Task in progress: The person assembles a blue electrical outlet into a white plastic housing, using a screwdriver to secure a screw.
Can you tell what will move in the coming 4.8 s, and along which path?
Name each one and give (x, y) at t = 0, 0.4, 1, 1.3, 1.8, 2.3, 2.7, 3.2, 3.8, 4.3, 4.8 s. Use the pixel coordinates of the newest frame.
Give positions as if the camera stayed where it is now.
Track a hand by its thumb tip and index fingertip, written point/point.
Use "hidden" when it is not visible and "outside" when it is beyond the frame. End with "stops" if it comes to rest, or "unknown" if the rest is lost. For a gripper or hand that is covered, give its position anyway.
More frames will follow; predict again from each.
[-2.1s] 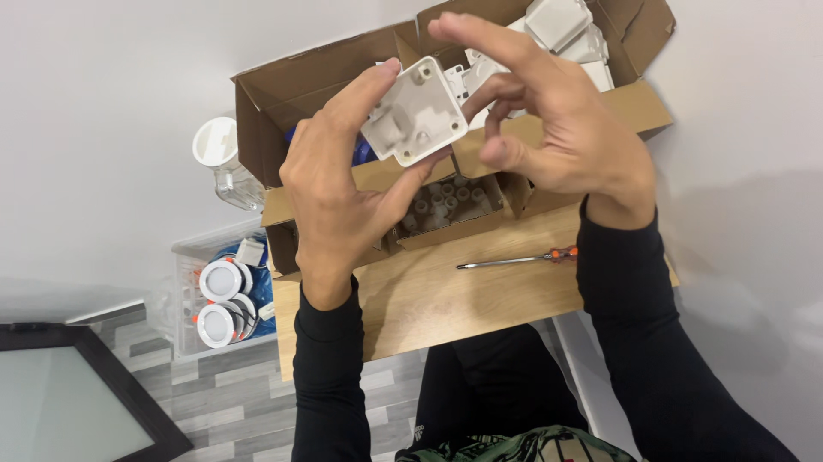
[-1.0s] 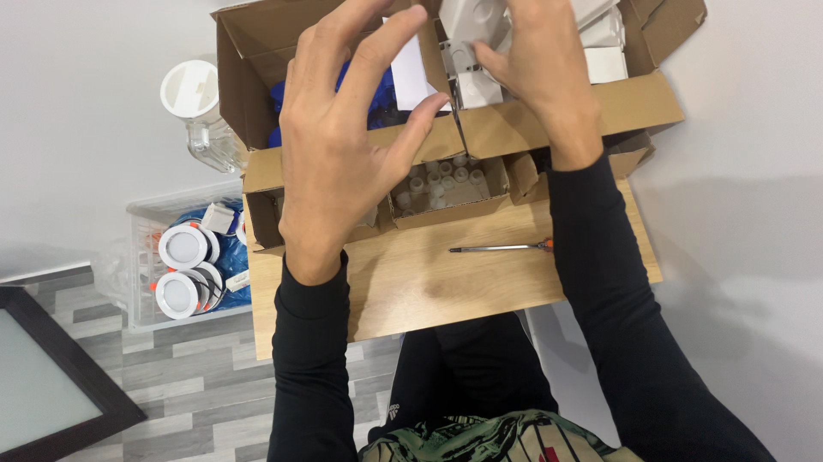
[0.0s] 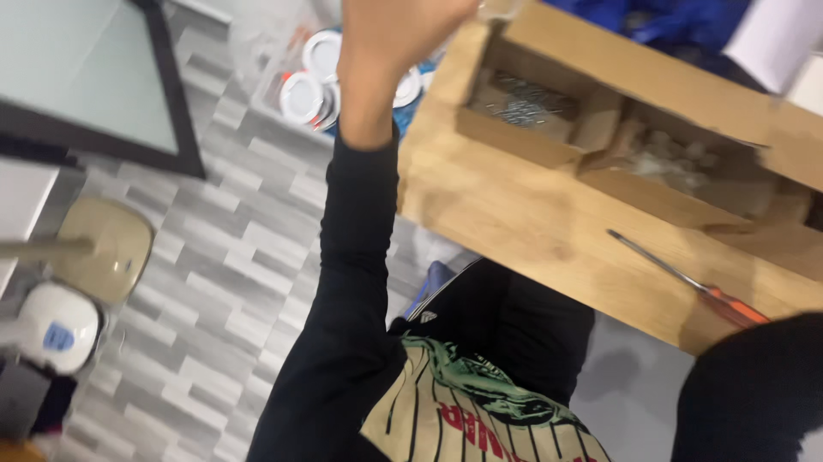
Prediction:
white housing with blue outlet: hidden (445, 81) (445, 81) (451, 74) (437, 75) (365, 139) (362, 208) (471, 266) (654, 339) (652, 352) (660, 346)

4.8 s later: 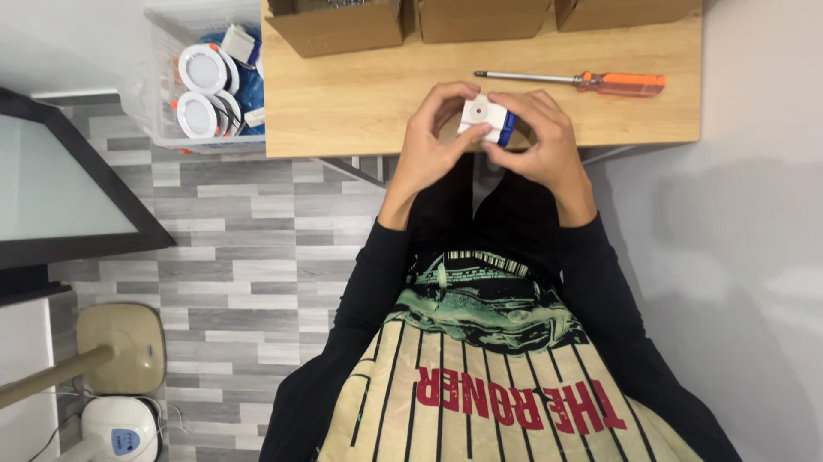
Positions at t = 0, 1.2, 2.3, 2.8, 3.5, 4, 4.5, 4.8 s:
white housing with blue outlet: (486, 121) (478, 110) (487, 105) (481, 118) (485, 100) (468, 101) (462, 88) (463, 87)
orange-handled screwdriver: (574, 81) (574, 81) (574, 81) (574, 81) (574, 81) (583, 107) (612, 170) (600, 158)
small white plastic cap: (480, 112) (473, 111) hidden outside hidden hidden hidden hidden
left hand: (487, 129)/(472, 98) (478, 119)/(474, 82) (488, 106)/(492, 88) (471, 6)/outside (495, 138)/(491, 92) (483, 138)/(475, 83) (480, 116)/(471, 71) (482, 115)/(471, 70)
right hand: (485, 140)/(491, 96) (471, 137)/(483, 95) (474, 133)/(487, 92) (473, 142)/(489, 99) (524, 134)/(547, 87) (607, 110)/(633, 94) (682, 161)/(680, 155) (665, 147)/(668, 143)

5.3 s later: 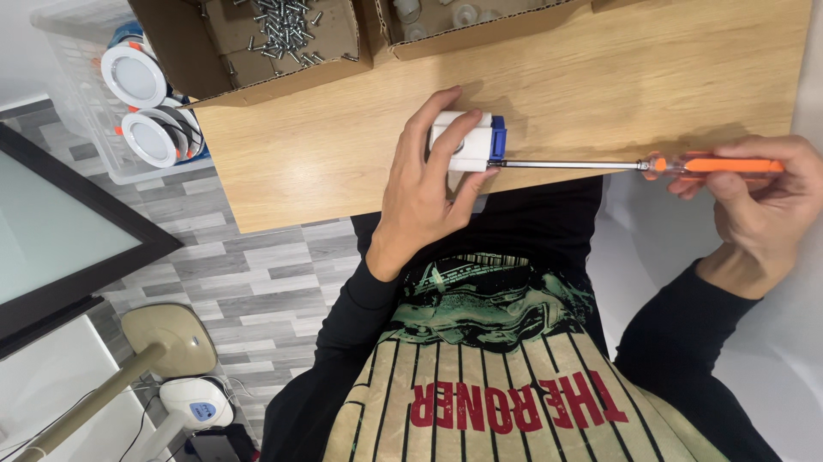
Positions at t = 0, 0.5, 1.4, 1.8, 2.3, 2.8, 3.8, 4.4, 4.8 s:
right hand: (718, 178)/(727, 150) (700, 191)/(714, 148) (706, 159)/(692, 156) (693, 186)/(714, 162) (694, 169)/(707, 158) (716, 152)/(687, 154) (699, 183)/(710, 165) (705, 166)/(702, 158) (684, 183)/(720, 151)

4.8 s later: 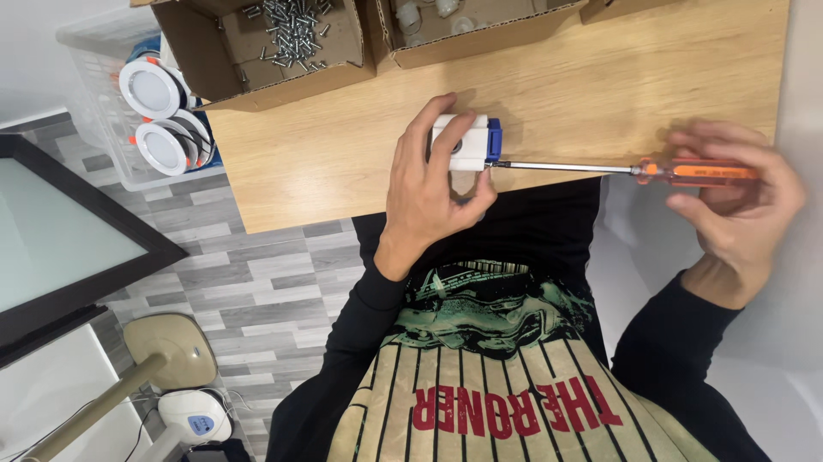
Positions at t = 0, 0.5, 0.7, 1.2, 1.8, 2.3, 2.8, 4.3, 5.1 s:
white housing with blue outlet: (465, 141) (466, 141) (466, 142) (463, 150) (463, 150) (465, 159) (468, 171) stops
orange-handled screwdriver: (631, 169) (630, 171) (639, 171) (653, 173) (696, 194) (647, 182) (627, 177) (617, 184) (615, 185)
left hand: (486, 166)/(469, 119) (487, 167)/(470, 120) (493, 162)/(470, 122) (424, 157)/(425, 144) (395, 121)/(377, 112) (490, 184)/(478, 136) (499, 201)/(486, 157) (495, 198)/(495, 156) (495, 198)/(494, 156)
right hand: (674, 185)/(707, 153) (680, 193)/(697, 179) (686, 193)/(706, 189) (702, 202)/(726, 200) (743, 239)/(770, 225) (724, 202)/(730, 191) (703, 192)/(710, 181) (677, 206)/(689, 197) (665, 205)/(679, 183)

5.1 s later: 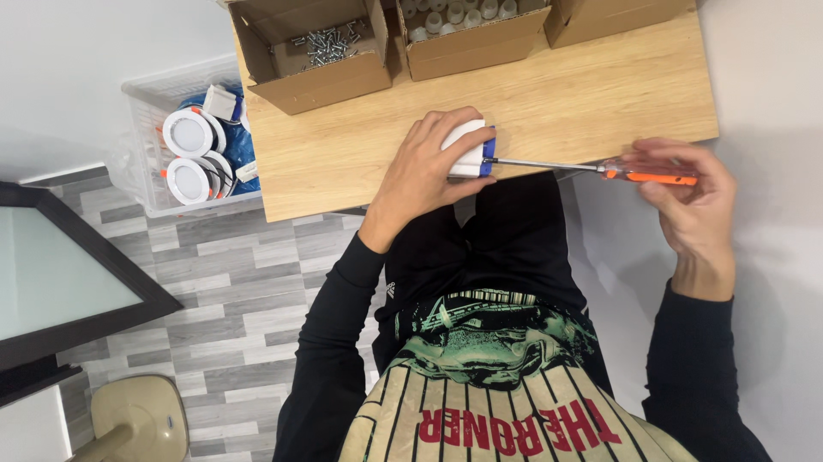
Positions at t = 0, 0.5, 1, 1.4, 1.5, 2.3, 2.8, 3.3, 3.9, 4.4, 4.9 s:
left hand: (494, 178)/(491, 132) (494, 179)/(491, 132) (493, 178)/(491, 132) (494, 177)/(491, 132) (493, 177)/(492, 131) (494, 177)/(491, 132) (495, 178)/(491, 132) (485, 164)/(493, 134) (482, 165)/(493, 134) (481, 166)/(492, 135) (488, 169)/(496, 140)
right hand: (643, 180)/(652, 159) (639, 183)/(657, 161) (640, 179)/(646, 169) (658, 156)/(634, 172) (646, 168)/(641, 170) (634, 186)/(649, 167) (642, 180)/(646, 170) (647, 169)/(641, 171) (646, 174)/(642, 174) (640, 181)/(639, 174) (644, 197)/(663, 187)

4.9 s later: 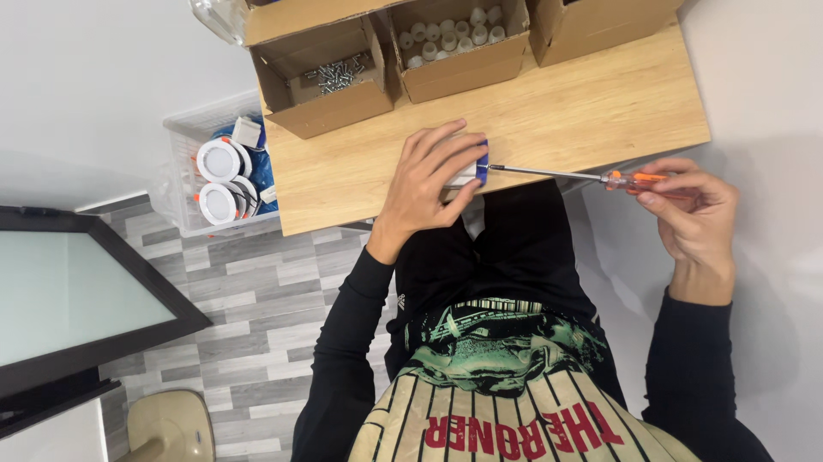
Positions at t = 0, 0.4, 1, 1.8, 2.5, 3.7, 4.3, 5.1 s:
orange-handled screwdriver: (602, 178) (605, 177) (620, 178) (617, 168) (600, 173) (590, 177) stops
left hand: (480, 178)/(486, 150) (486, 174)/(486, 161) (354, 60)/(350, 51) (491, 181)/(477, 130) (489, 180)/(481, 159) stops
right hand: (640, 200)/(657, 190) (646, 198)/(662, 190) (661, 200)/(680, 193) (675, 176)/(678, 168) (658, 175)/(664, 168) (629, 202)/(638, 179) (632, 175)/(631, 170) (633, 177)/(634, 171)

